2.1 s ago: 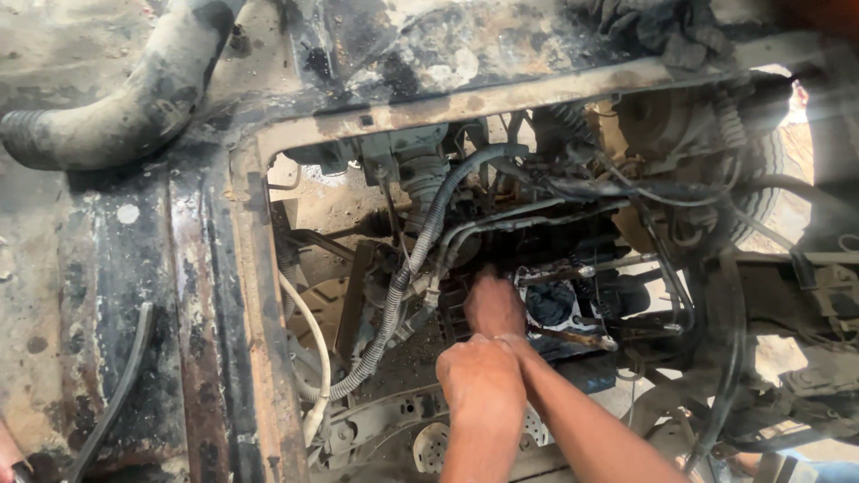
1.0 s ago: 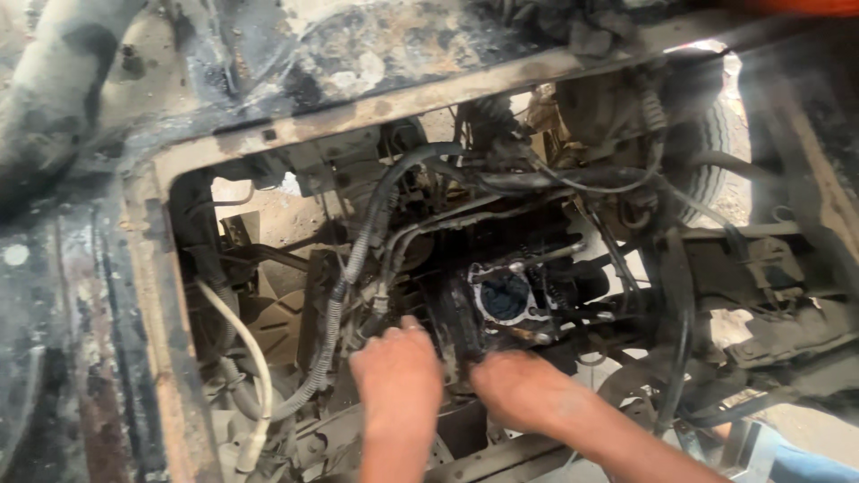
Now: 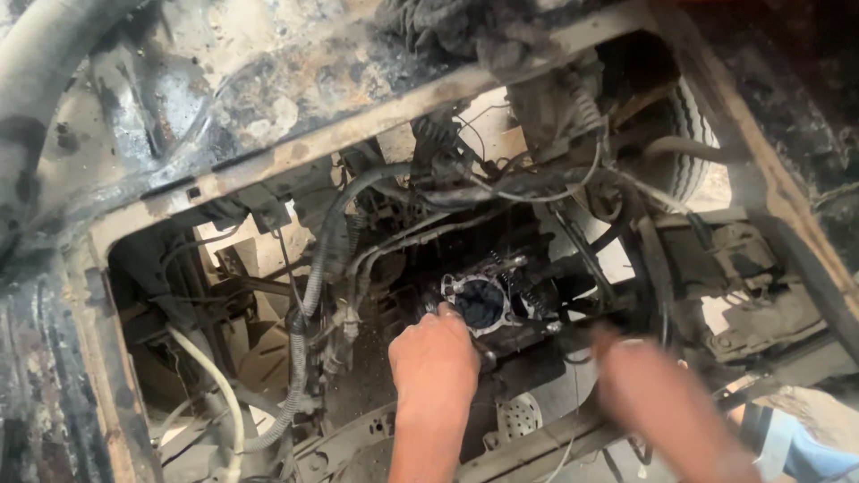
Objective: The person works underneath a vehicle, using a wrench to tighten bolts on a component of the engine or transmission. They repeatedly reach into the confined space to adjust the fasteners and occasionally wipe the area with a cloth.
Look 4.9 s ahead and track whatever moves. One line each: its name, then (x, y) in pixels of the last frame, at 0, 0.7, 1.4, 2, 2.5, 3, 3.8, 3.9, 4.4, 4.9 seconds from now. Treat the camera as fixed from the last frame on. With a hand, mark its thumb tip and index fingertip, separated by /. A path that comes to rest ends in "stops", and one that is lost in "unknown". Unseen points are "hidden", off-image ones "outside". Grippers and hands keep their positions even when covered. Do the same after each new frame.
dark greasy cleaning rag: hidden (525, 244) (521, 250) (523, 229) (518, 227) (519, 222) (512, 216) (510, 216) hidden hidden
left hand: (452, 333)/(440, 324) (424, 328)/(419, 316) (471, 305)/(471, 288) (480, 310)/(468, 293) (481, 364)/(476, 341) (485, 377)/(480, 357) (511, 373)/(487, 362) (513, 375)/(489, 364) (518, 378)/(497, 360) (526, 382)/(502, 360)
right hand: (605, 362)/(605, 365) (530, 284)/(512, 263) (528, 273)/(526, 273) (538, 262)/(533, 257) (529, 255)/(527, 244) (528, 251)/(522, 245) (521, 254)/(513, 241) (512, 245)/(509, 242) (510, 249)/(494, 238) (502, 244)/(491, 234)

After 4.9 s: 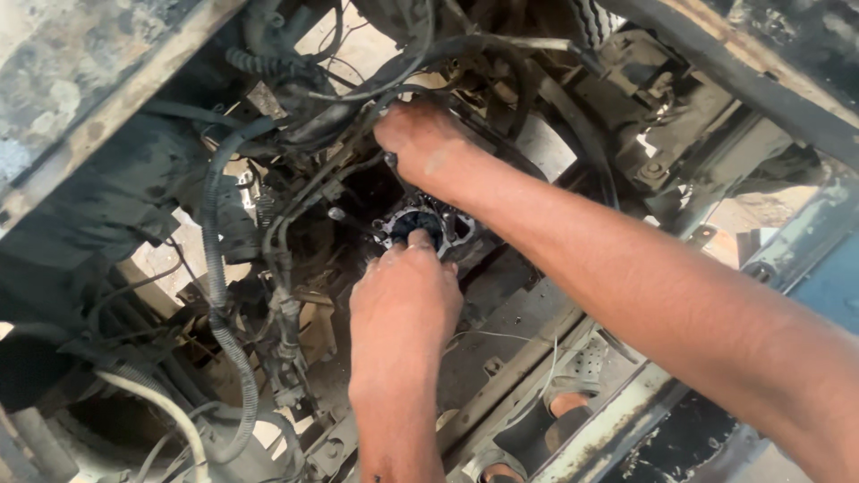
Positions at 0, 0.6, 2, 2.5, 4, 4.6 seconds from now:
dark greasy cleaning rag: hidden hidden hidden hidden (384, 112) (443, 94)
left hand: (449, 267)/(421, 257) (450, 264)/(421, 252) (443, 246)/(415, 250) (444, 245)/(416, 245) (361, 214)/(346, 214) (330, 223)/(330, 207)
right hand: (402, 146)/(387, 140) (404, 145)/(394, 142) (405, 151)/(391, 147) (406, 152)/(389, 146) (400, 138)/(408, 135) (456, 109)/(454, 98)

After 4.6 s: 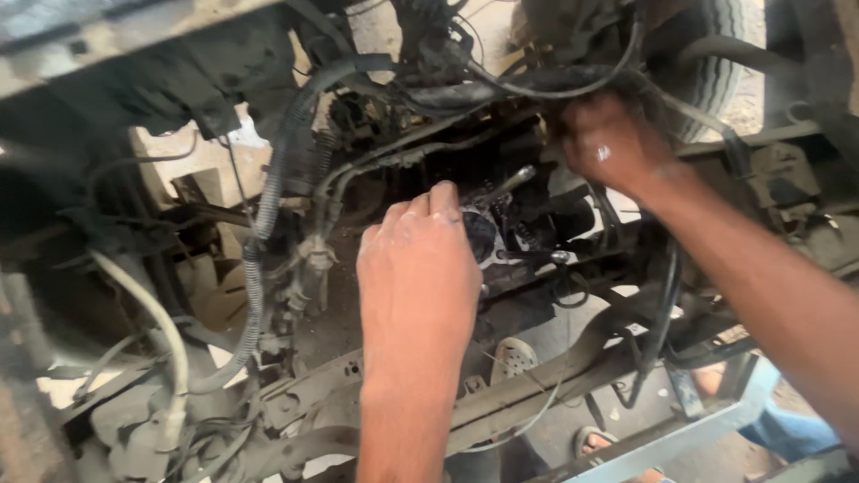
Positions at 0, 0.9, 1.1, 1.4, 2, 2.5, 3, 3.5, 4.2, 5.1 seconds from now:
dark greasy cleaning rag: (564, 121) (557, 172) (556, 164) (559, 170) (548, 168) (555, 165) (557, 154) (525, 166) (550, 165) (554, 161)
left hand: (442, 226)/(445, 207) (447, 258)/(429, 195) (456, 258)/(429, 186) (459, 257)/(428, 195) (450, 267)/(424, 206) (464, 256)/(430, 217) (468, 269)/(460, 248) (469, 271)/(464, 255) (467, 284)/(458, 257) (483, 266)/(449, 256)
right hand: (570, 142)/(572, 130) (545, 183)/(550, 194) (535, 180)/(537, 187) (538, 177)/(539, 180) (534, 183)/(535, 181) (534, 179)/(527, 183) (522, 175)/(532, 167) (518, 174)/(518, 177) (533, 191)/(535, 183) (539, 180)/(539, 163)

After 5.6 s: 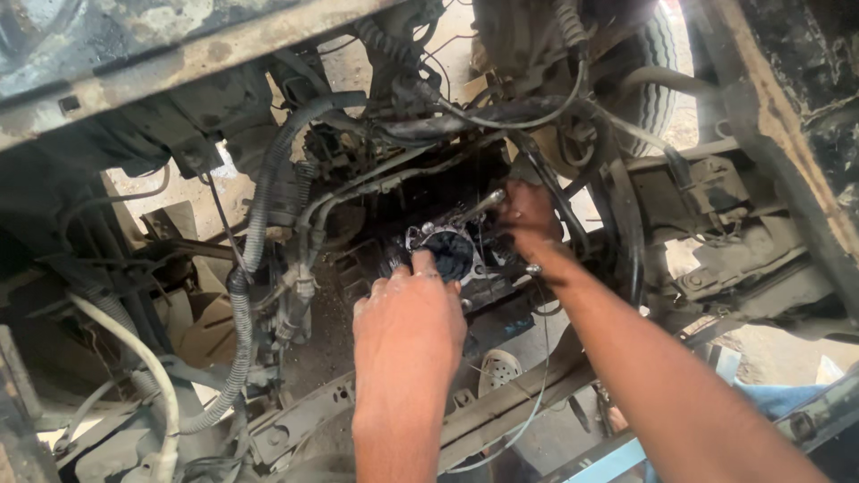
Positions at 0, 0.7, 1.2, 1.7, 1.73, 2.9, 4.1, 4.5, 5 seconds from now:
dark greasy cleaning rag: (517, 184) (523, 185) (512, 190) (509, 188) (510, 185) (501, 208) (503, 208) (497, 216) (498, 226)
right hand: (505, 199)/(499, 201) (515, 195)/(508, 197) (506, 208)/(502, 204) (518, 207)/(506, 173) (519, 206)/(506, 173) (514, 230)/(497, 210) (524, 212)/(509, 215) (520, 234)/(501, 223) (512, 244)/(495, 230)

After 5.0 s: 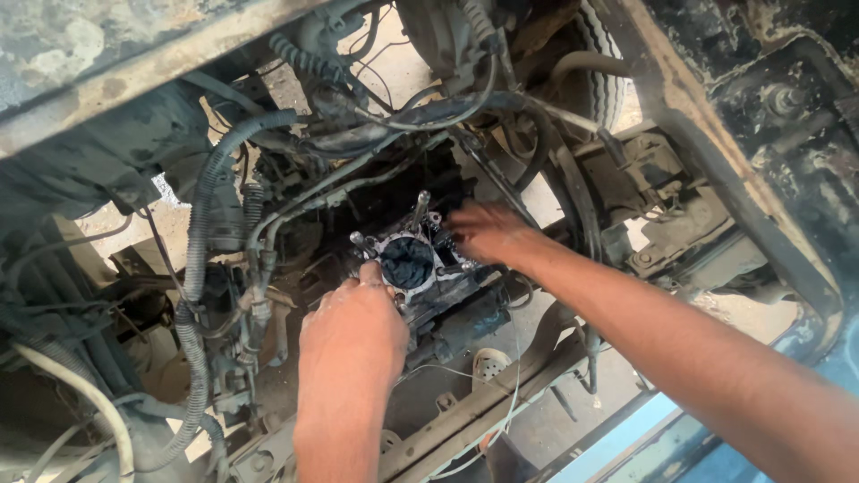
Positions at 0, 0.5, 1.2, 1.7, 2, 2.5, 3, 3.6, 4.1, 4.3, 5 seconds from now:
dark greasy cleaning rag: (451, 228) (459, 242) (467, 219) (446, 233) (455, 201) (456, 247) (490, 143) (467, 148) (466, 155) (466, 157) (466, 146)
left hand: (384, 294)/(369, 286) (386, 294)/(372, 287) (376, 305)/(368, 290) (375, 313)/(370, 283) (378, 298)/(367, 281) (377, 301)/(365, 284) (379, 296)/(365, 282) (383, 294)/(374, 284) (384, 295)/(374, 282) (384, 294)/(374, 281) (386, 287)/(374, 283)
right hand: (466, 244)/(450, 232) (465, 256)/(448, 240) (481, 241)/(474, 234) (456, 242)/(446, 232) (467, 225)/(462, 219) (461, 262)/(455, 252) (486, 167)/(498, 154) (488, 164)/(466, 157) (487, 170)/(472, 163) (491, 173)/(472, 165) (491, 157)/(467, 147)

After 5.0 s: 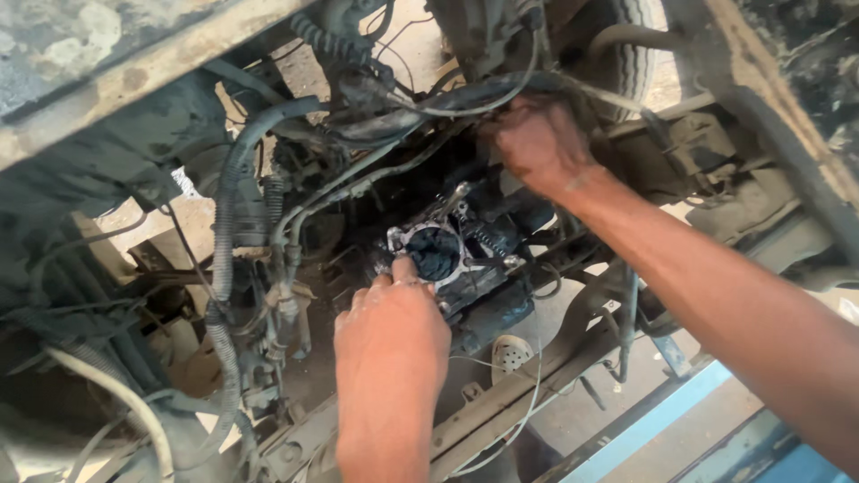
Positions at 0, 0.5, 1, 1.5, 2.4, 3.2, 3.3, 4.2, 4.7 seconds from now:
dark greasy cleaning rag: (494, 131) (495, 141) (485, 161) (475, 189) (470, 171) (472, 166) stops
left hand: (421, 289)/(407, 283) (424, 294)/(406, 280) (422, 294)/(407, 281) (421, 292)/(406, 286) (411, 300)/(405, 284) (410, 311)/(403, 286) (410, 306)/(406, 285) (420, 296)/(405, 281) (424, 297)/(408, 281)
right hand: (522, 143)/(495, 132) (514, 152)/(499, 148) (510, 165)/(490, 166) (506, 198)/(477, 183) (483, 211)/(468, 172) (484, 176)/(475, 172) (491, 181)/(478, 177) stops

